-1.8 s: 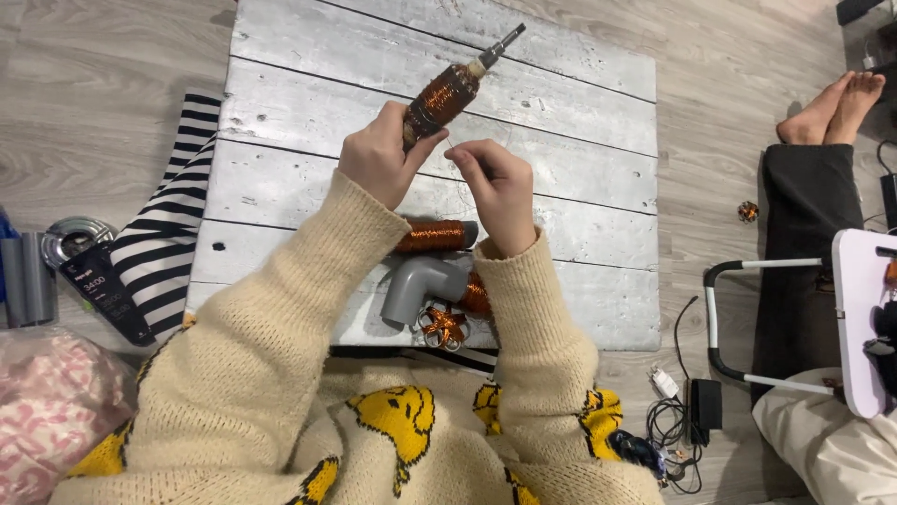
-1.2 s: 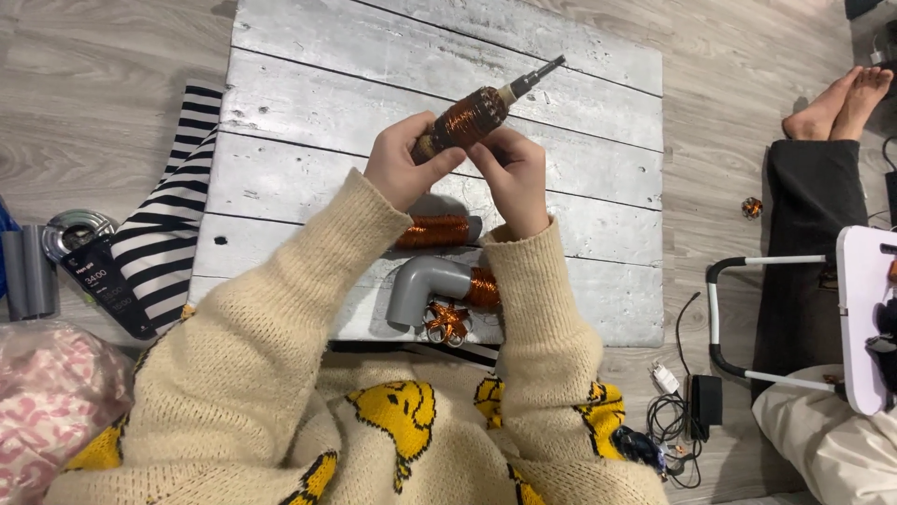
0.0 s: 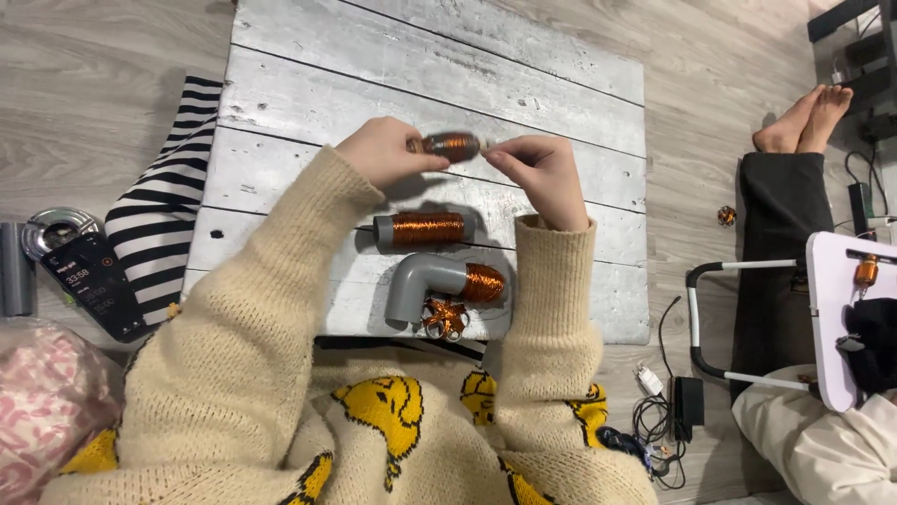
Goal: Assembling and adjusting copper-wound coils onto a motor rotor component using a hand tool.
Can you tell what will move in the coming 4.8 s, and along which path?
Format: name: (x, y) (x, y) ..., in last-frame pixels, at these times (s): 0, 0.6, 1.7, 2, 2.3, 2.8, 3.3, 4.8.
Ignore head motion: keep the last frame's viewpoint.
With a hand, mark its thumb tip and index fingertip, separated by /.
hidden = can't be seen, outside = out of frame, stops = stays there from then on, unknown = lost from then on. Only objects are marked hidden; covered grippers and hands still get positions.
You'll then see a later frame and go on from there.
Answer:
copper-wound motor rotor with metal shaft: (453, 146) (460, 151) (427, 101) (411, 60) (425, 71) (416, 57) (456, 168) (438, 103)
left hand: (449, 178)/(420, 178) (447, 160)/(410, 176) (420, 124)/(397, 134) (417, 92)/(394, 97) (425, 101)/(395, 103) (423, 90)/(396, 93) (441, 170)/(402, 186) (431, 123)/(402, 117)
right hand: (487, 156)/(486, 154) (478, 158)/(481, 164) (507, 143)/(500, 129) (484, 145)/(464, 136) (476, 167)/(461, 160) (493, 167)/(477, 161) (504, 130)/(502, 138) (511, 135)/(514, 118)

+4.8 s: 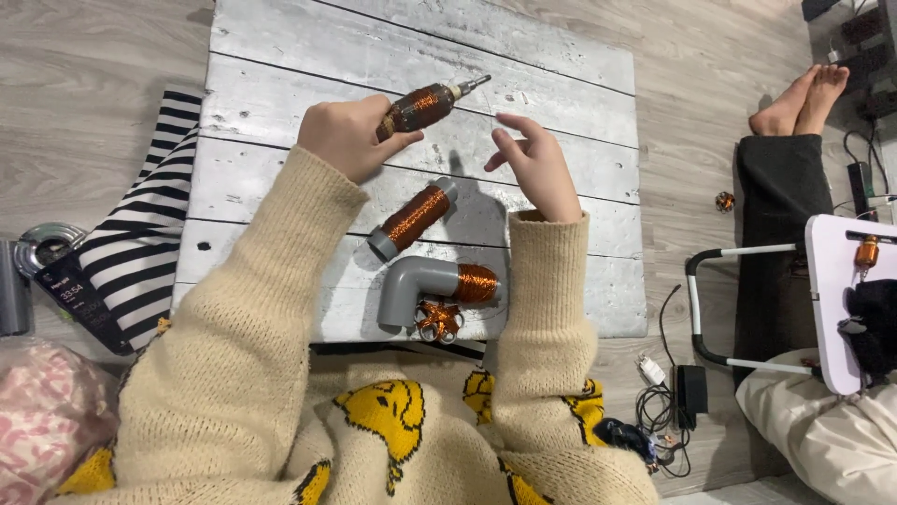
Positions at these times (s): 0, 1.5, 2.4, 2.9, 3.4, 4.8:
copper-wound motor rotor with metal shaft: (422, 107) (418, 87) (409, 66) (399, 63) (402, 66) (408, 64)
left hand: (416, 127)/(386, 122) (417, 117)/(381, 124) (418, 101)/(404, 111) (407, 93)/(393, 103) (419, 102)/(399, 100) (416, 94)/(400, 97)
right hand: (496, 136)/(499, 118) (455, 167)/(442, 167) (545, 105)/(539, 96) (628, 137)/(630, 130) (598, 121)/(601, 117) (624, 140)/(628, 137)

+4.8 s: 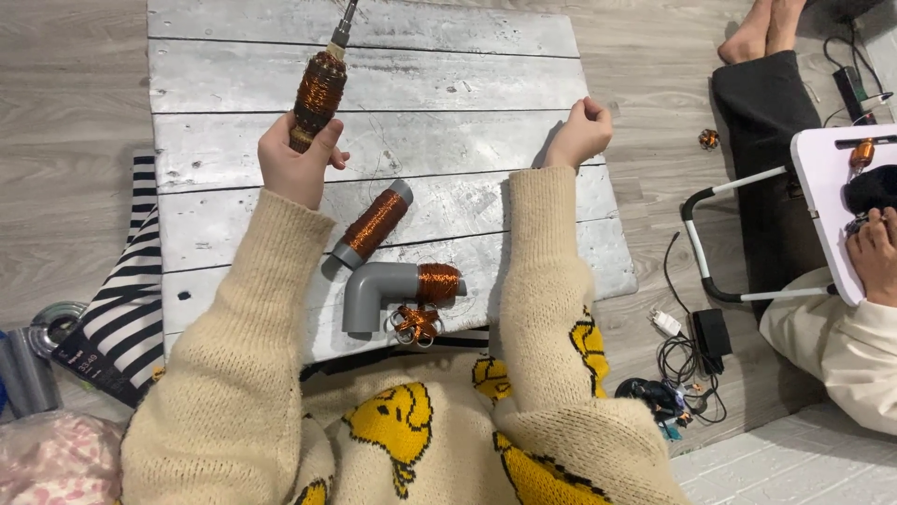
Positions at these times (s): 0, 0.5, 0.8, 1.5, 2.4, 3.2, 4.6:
copper-wound motor rotor with metal shaft: (320, 90) (325, 94) (341, 105) (354, 112) (380, 134) (378, 129) (389, 136)
left hand: (334, 116)/(323, 122) (342, 117)/(328, 128) (357, 140)/(342, 132) (365, 140)/(348, 154) (380, 158)/(349, 159) (385, 159)/(358, 158) (396, 169)/(369, 146)
right hand: (578, 103)/(581, 100) (576, 101)/(580, 99) (483, 79)/(488, 79) (408, 129)/(410, 97) (402, 131)/(402, 122) (365, 164)/(383, 154) (372, 168)/(398, 111)

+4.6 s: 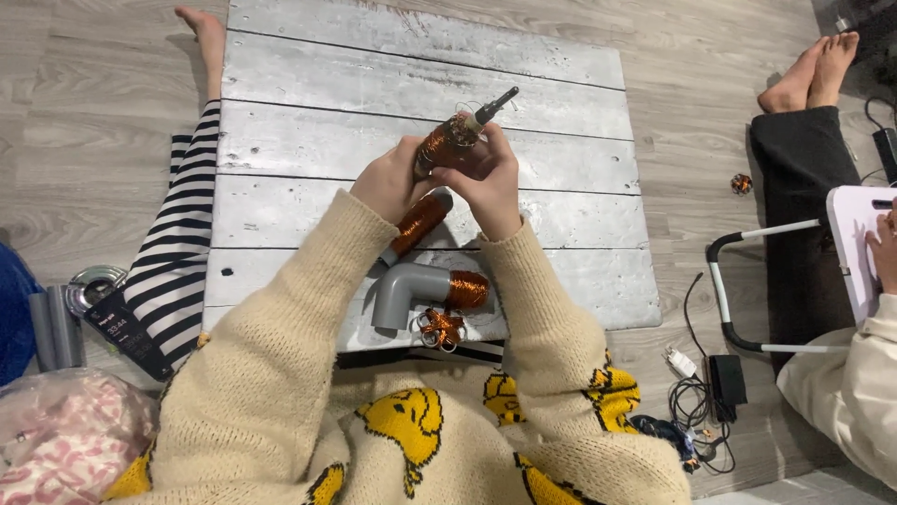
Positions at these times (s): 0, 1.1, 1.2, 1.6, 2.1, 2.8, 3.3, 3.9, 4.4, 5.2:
copper-wound motor rotor with metal shaft: (448, 143) (435, 119) (433, 116) (450, 135) (448, 129) (448, 130) (450, 137) (442, 135) (455, 137) (449, 135)
left hand: (450, 175)/(427, 151) (437, 158)/(420, 159) (435, 155)/(417, 155) (440, 165)/(420, 155) (431, 159)/(414, 149) (428, 158)/(410, 146) (422, 150)/(404, 143) (417, 156)/(394, 146) (425, 155)/(405, 143) (427, 162)/(408, 145)
right hand: (430, 171)/(462, 121) (476, 137)/(483, 112) (491, 133)/(488, 120) (510, 125)/(502, 117) (489, 132)/(476, 128) (474, 137)/(467, 132) (481, 141)/(479, 140) (485, 136)/(484, 123) (487, 137)/(486, 130) (479, 148)/(469, 140)

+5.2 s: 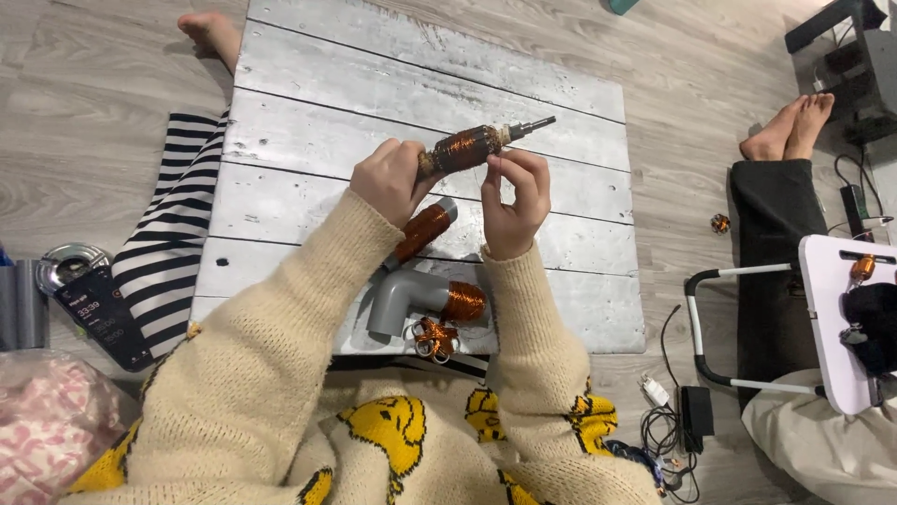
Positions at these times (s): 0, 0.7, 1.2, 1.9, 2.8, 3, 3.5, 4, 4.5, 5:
copper-wound motor rotor with metal shaft: (467, 149) (469, 150) (472, 159) (477, 169) (483, 177) (482, 177) (481, 174) (480, 172) (476, 165) (467, 157)
left hand: (439, 172)/(423, 153) (447, 176)/(428, 160) (455, 191)/(440, 182) (464, 207)/(457, 204) (465, 203)/(448, 178) (463, 202)/(448, 177) (463, 202)/(448, 181) (465, 201)/(450, 185) (460, 196)/(445, 180) (446, 178)/(425, 160)
right hand: (496, 164)/(491, 156) (502, 157)/(537, 145) (493, 170)/(496, 148) (511, 171)/(516, 141) (502, 183)/(515, 144) (504, 183)/(522, 152) (517, 179)/(514, 149) (512, 176)/(518, 147) (509, 170)/(525, 135) (506, 157)/(514, 159)

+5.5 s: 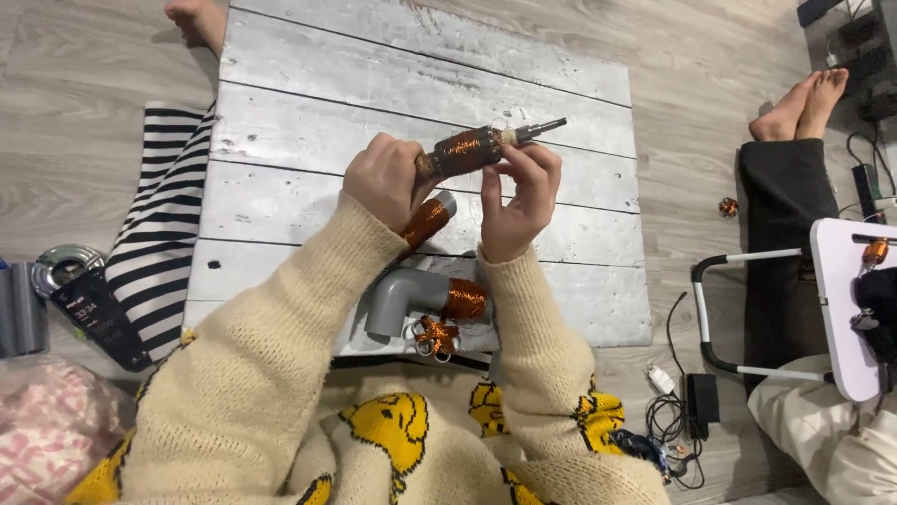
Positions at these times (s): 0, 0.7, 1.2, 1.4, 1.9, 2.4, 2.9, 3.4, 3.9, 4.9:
copper-wound motor rotor with metal shaft: (467, 150) (461, 139) (465, 146) (468, 148) (463, 145) (466, 147) (467, 147) (468, 152) (473, 168) (480, 175)
left hand: (442, 173)/(418, 157) (438, 167)/(414, 145) (439, 172)/(418, 149) (440, 175)/(418, 150) (446, 177)/(421, 151) (441, 174)/(420, 150) (441, 173)/(419, 149) (445, 179)/(425, 156) (444, 194)/(430, 170) (452, 203)/(446, 187)
right hand: (489, 160)/(507, 142) (492, 154)/(492, 148) (497, 161)/(497, 154) (501, 160)/(501, 158) (497, 160)/(497, 158) (490, 155)/(496, 152) (493, 157)/(488, 159) (496, 163)/(509, 135) (490, 187)/(488, 137) (496, 201)/(488, 147)

